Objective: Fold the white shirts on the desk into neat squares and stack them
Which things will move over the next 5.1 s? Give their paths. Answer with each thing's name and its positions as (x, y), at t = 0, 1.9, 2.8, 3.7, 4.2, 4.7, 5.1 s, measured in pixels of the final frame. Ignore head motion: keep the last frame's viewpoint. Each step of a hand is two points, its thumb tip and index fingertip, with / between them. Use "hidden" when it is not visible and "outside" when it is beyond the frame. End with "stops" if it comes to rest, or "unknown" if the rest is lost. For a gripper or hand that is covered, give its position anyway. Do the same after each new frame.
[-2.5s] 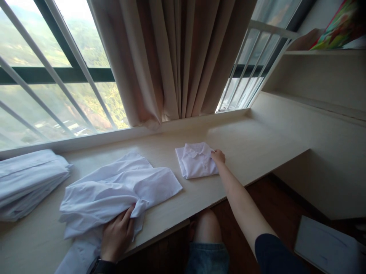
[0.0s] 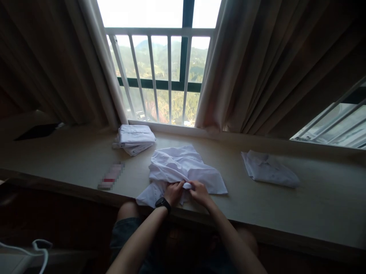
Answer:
white long-sleeved collared shirt: (180, 170) (205, 194) (205, 199) (224, 119) (219, 125) (216, 116) (192, 158)
left hand: (183, 189)/(186, 183) (248, 180)/(218, 170) (173, 158)/(172, 158) unknown
right hand: (189, 191)/(186, 184) (199, 174)/(195, 164) (259, 171)/(244, 159) outside outside outside (246, 181)/(247, 180)

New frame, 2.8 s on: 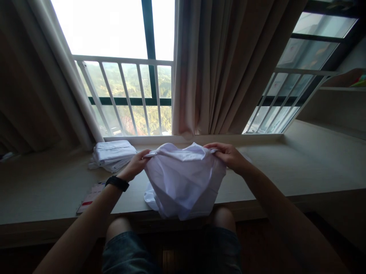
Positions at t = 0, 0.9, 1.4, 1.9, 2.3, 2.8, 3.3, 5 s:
white long-sleeved collared shirt: (184, 181) (186, 124) (186, 129) (182, 123) (173, 159) (166, 175) (166, 175) hidden
right hand: (211, 152)/(203, 148) (266, 72)/(268, 73) (276, 65)/(268, 74) (245, 67)/(243, 66) (214, 167)/(215, 166) (185, 180)/(188, 178) (176, 210)/(177, 192) unknown

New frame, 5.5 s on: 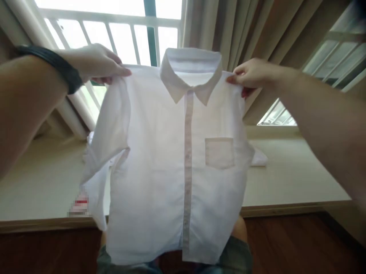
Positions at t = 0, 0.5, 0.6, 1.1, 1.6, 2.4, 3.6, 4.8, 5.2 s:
white long-sleeved collared shirt: (177, 160) (189, 83) (190, 114) (176, 181) (175, 182) (172, 181) (175, 176) stops
left hand: (129, 71)/(114, 80) (113, 44)/(108, 47) (117, 99)/(116, 101) (138, 221)/(141, 214) (137, 214)/(137, 205) (122, 195)/(121, 196) (164, 196)/(165, 186) unknown
right hand: (237, 66)/(237, 80) (302, 26)/(296, 45) (268, 105)/(267, 106) (218, 218)/(211, 211) (217, 225)/(211, 219) (219, 228)/(214, 218) unknown

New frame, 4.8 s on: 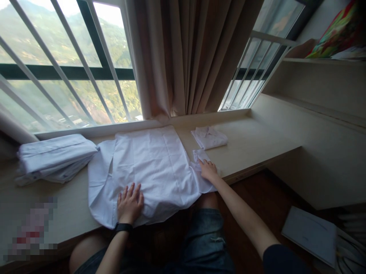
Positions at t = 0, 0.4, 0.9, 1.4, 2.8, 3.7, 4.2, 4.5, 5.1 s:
white long-sleeved collared shirt: (150, 171) (146, 172) (147, 171) (150, 172) (146, 176) (144, 178) (143, 176) stops
right hand: (203, 169)/(200, 160) (230, 151)/(230, 150) (259, 163)/(261, 162) unknown

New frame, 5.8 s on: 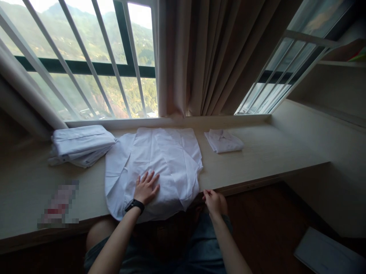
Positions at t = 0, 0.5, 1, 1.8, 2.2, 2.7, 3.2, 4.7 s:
white long-sleeved collared shirt: (157, 170) (158, 170) (157, 169) (160, 171) (161, 171) (161, 174) (160, 175) (162, 177)
left hand: (158, 185)/(159, 175) (158, 185)/(159, 175) (158, 185)/(159, 175) (158, 186)/(159, 176) (159, 188)/(159, 177) (119, 183)/(117, 175) (96, 194)/(95, 187) (143, 196)/(146, 191)
right hand: (204, 188)/(203, 193) (200, 186)/(201, 191) (198, 167)/(201, 163) (194, 166)/(194, 161) (177, 180)/(176, 171) unknown

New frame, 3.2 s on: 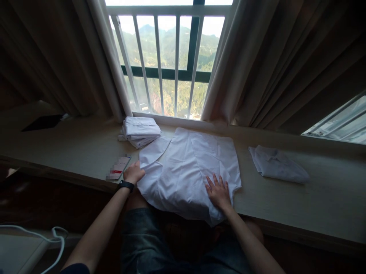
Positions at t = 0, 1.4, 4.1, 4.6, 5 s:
white long-sleeved collared shirt: (192, 174) (197, 175) (199, 172) stops
left hand: (141, 169)/(141, 163) (177, 186)/(180, 183) (171, 170)/(172, 163) (175, 171)/(175, 164) (175, 173)/(175, 164)
right hand: (207, 186)/(207, 176) (179, 152)/(178, 154) (220, 141)/(222, 137) (216, 135)/(216, 134) (216, 138)/(219, 135)

